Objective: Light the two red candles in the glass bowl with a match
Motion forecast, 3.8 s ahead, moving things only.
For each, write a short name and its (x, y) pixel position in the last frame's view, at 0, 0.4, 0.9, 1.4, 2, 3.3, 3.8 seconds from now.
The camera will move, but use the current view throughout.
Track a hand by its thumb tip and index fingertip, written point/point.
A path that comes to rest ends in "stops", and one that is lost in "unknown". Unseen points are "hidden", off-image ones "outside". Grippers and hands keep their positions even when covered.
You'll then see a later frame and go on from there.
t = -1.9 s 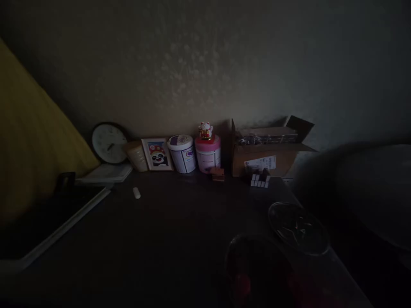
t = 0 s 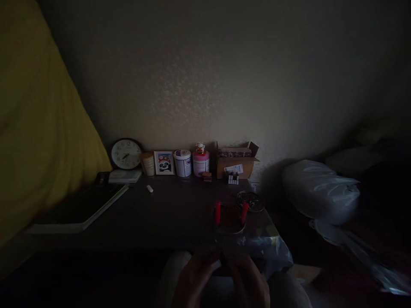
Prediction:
small matchbox: (216, 262) (214, 258) (214, 253) (194, 253) (183, 245) (187, 193) (186, 196)
wooden match: hidden hidden (222, 244) (242, 235) (246, 237) hidden (224, 205)
left hand: (213, 260)/(219, 252) (209, 255)/(215, 249) (208, 251)/(210, 247) (189, 254)/(194, 249) (174, 262)/(176, 248) (184, 192)/(185, 192) (183, 195)/(185, 195)
right hand: (232, 265)/(227, 262) (233, 265)/(228, 263) (233, 257)/(225, 252) (249, 239)/(248, 242) (254, 241)/(250, 244) unknown

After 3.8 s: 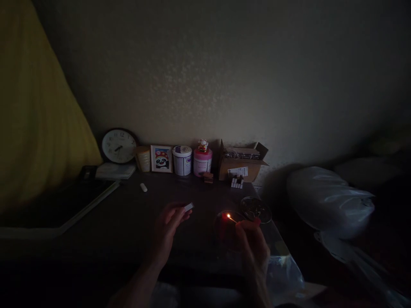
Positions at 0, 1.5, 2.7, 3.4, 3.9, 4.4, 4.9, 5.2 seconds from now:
wooden match: (232, 220) hidden (266, 224) (264, 223) (264, 223) (266, 220) hidden hidden

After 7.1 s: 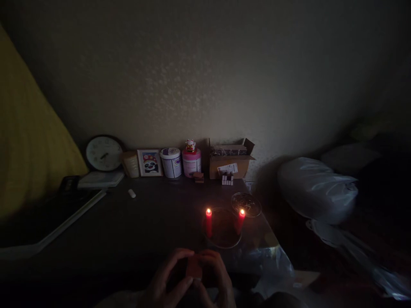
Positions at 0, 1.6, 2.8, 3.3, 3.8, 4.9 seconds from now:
left hand: (190, 275)/(192, 255) (190, 261)/(189, 263) (191, 259)/(189, 264) (193, 260)/(196, 260) stops
right hand: (195, 281)/(196, 263) (192, 290)/(192, 269) stops

